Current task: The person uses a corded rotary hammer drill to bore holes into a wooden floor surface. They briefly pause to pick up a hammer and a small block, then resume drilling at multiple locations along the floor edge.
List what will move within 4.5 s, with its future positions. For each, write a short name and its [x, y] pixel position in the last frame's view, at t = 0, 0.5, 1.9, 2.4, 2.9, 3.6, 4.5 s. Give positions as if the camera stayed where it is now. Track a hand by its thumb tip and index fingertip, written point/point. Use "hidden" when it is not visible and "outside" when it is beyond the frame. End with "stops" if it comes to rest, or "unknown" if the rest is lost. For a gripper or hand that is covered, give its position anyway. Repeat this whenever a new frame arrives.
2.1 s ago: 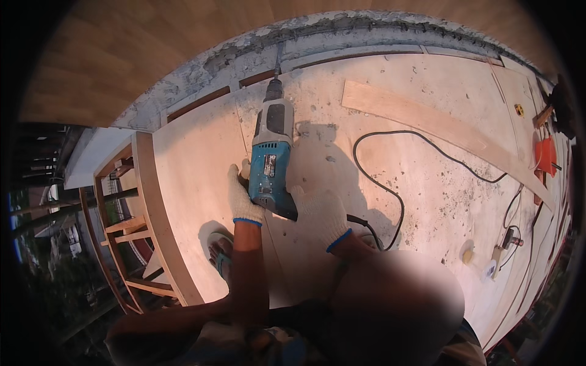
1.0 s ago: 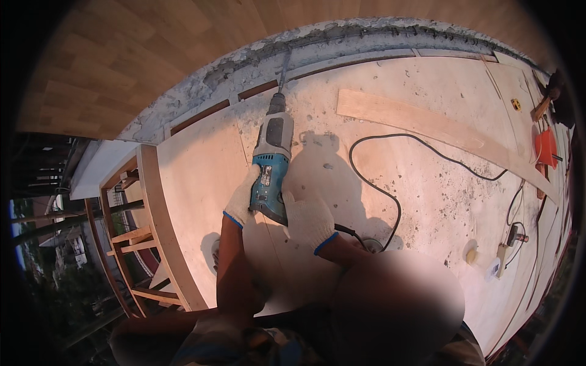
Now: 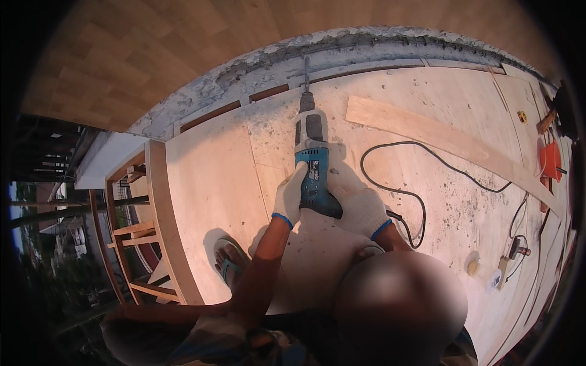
teal and grey rotary hammer drill: [312, 156] [307, 169] [315, 167] [317, 164] [323, 164] [328, 163] [297, 167]
left hand: [301, 161]/[310, 167] [296, 184]/[303, 186] [306, 184]/[320, 187] [308, 181]/[321, 185] [317, 184]/[327, 186] [322, 180]/[337, 183] [267, 186]/[291, 187]
right hand: [331, 208]/[331, 183] [336, 228]/[329, 205] [358, 217]/[347, 198] [365, 212]/[351, 193] [374, 213]/[359, 192] [380, 209]/[366, 188] [337, 220]/[331, 204]

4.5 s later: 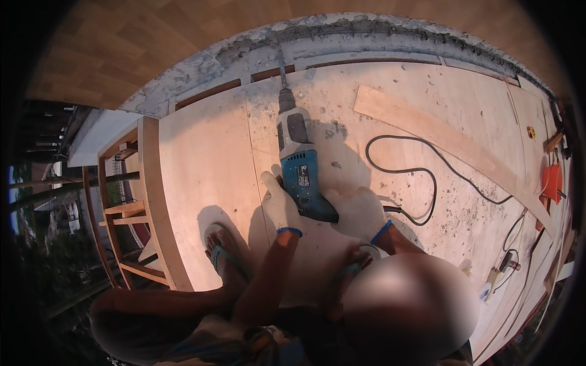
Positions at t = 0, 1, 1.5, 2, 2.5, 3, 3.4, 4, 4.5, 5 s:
teal and grey rotary hammer drill: [298, 156] [259, 150] [294, 164] [311, 158] [265, 165] [274, 170] [269, 162] [242, 161] [232, 162] [238, 161]
left hand: [264, 173]/[289, 176] [190, 169]/[213, 164] [279, 148]/[295, 168] [301, 153]/[305, 154] [209, 189]/[242, 171] [233, 202]/[257, 186] [223, 188]/[252, 178] [196, 176]/[220, 177] [186, 172]/[210, 175] [191, 174]/[215, 178]
right hand: [334, 216]/[330, 198] [270, 213]/[274, 191] [304, 233]/[307, 204] [353, 215]/[342, 189] [281, 225]/[285, 208] [307, 219]/[304, 203] [293, 221]/[292, 202] [257, 213]/[260, 212] [235, 219]/[244, 212] [246, 216]/[254, 211]

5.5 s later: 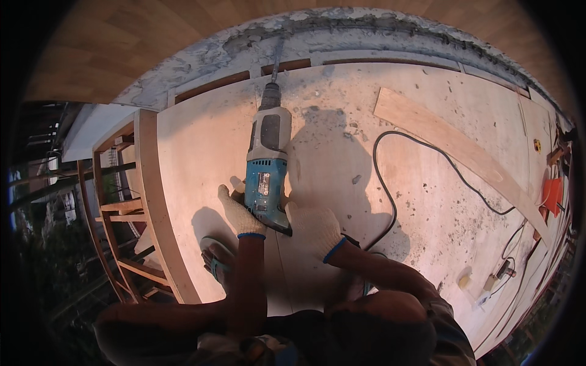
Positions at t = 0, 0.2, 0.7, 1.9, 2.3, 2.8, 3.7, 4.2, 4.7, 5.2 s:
teal and grey rotary hammer drill: [267, 162] [286, 157] [315, 150] [318, 151] [298, 154] [319, 147] [314, 154] [318, 153] [410, 150] [334, 179]
left hand: [219, 188]/[244, 179] [245, 186]/[268, 176] [285, 179]/[306, 172] [306, 150]/[310, 156] [286, 154]/[303, 163] [316, 159]/[320, 171] [294, 166]/[310, 171] [297, 148]/[323, 152] [400, 150]/[416, 156] [311, 162]/[337, 178]
right hand: [293, 224]/[294, 211] [319, 222]/[319, 204] [364, 216]/[357, 190] [352, 213]/[350, 188] [328, 206]/[329, 188] [351, 214]/[349, 185] [353, 215]/[351, 187] [352, 208]/[349, 186] [451, 186]/[445, 166] [346, 251]/[352, 219]

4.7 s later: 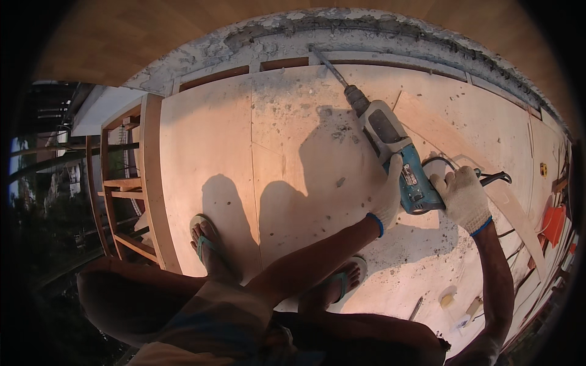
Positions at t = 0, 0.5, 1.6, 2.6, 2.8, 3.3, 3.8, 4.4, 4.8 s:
teal and grey rotary hammer drill: [398, 156] [317, 177] [308, 168] [302, 167] [305, 171] [304, 171] [305, 171] [288, 168] [297, 172]
clear plastic cup with yellowish drink: [457, 309] [457, 309] [458, 315] [454, 305] [447, 319] [448, 314] stops
left hand: [387, 153]/[405, 162] [295, 157]/[322, 176] [315, 136]/[280, 130] [294, 128]/[273, 135] [297, 131]/[276, 137] [294, 129]/[272, 135] [288, 123]/[268, 134] [271, 123]/[262, 128] [283, 118]/[264, 133]
right hand: [439, 197]/[434, 175] [321, 249]/[330, 218] [459, 299]/[464, 297] [460, 308]/[459, 318] [443, 321]/[447, 330] [447, 328]/[452, 335] [482, 267]/[481, 269] [494, 278]/[496, 285] [489, 266]/[489, 273]

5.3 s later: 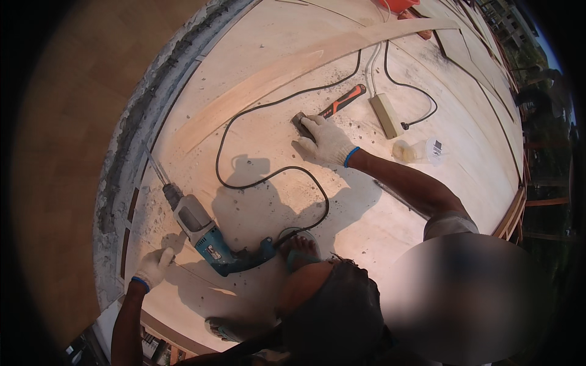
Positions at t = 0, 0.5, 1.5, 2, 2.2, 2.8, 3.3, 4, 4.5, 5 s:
teal and grey rotary hammer drill: [205, 237] [205, 237] [212, 222] [207, 225] stops
small sledgehammer with orange and black handle: [333, 108] [276, 139] [135, 202] [143, 304] [117, 223] [114, 218] [108, 230] [113, 210] [115, 204] [93, 211]
left hand: [169, 250]/[168, 260] [174, 299]/[177, 303] [234, 219]/[207, 193] [206, 291]/[195, 282] [210, 294]/[193, 285] [207, 291]/[190, 282] [199, 295]/[184, 281] [192, 298]/[187, 284] stops
right hand: [305, 139]/[306, 122] [314, 117]/[295, 103] [211, 192]/[213, 181] [147, 255]/[142, 244] [144, 198]/[142, 187] [140, 186]/[139, 175] [149, 219]/[159, 205] [117, 223]/[124, 228] [123, 198]/[129, 208] [122, 199]/[127, 203]

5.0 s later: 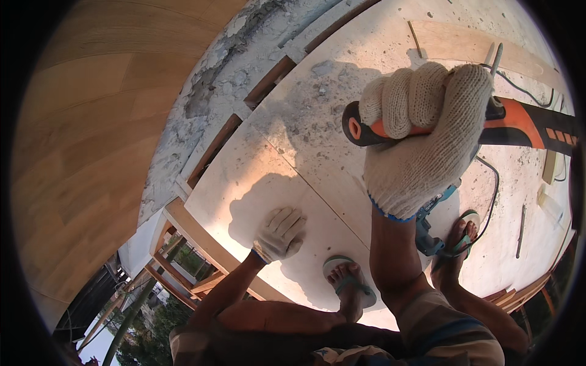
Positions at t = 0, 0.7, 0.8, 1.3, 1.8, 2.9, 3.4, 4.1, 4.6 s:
small sledgehammer with orange and black handle: [522, 124] [449, 103] [485, 126] [543, 148] [406, 78] [275, 90] [504, 128] [416, 78] [551, 136]
right hand: [437, 90]/[409, 95] [506, 93]/[490, 83] [404, 60]/[386, 67] [513, 103]/[495, 106] [352, 116]/[352, 121] [259, 115]/[266, 120] [459, 67]/[441, 76] [344, 67]/[341, 86] [540, 97]/[523, 121]

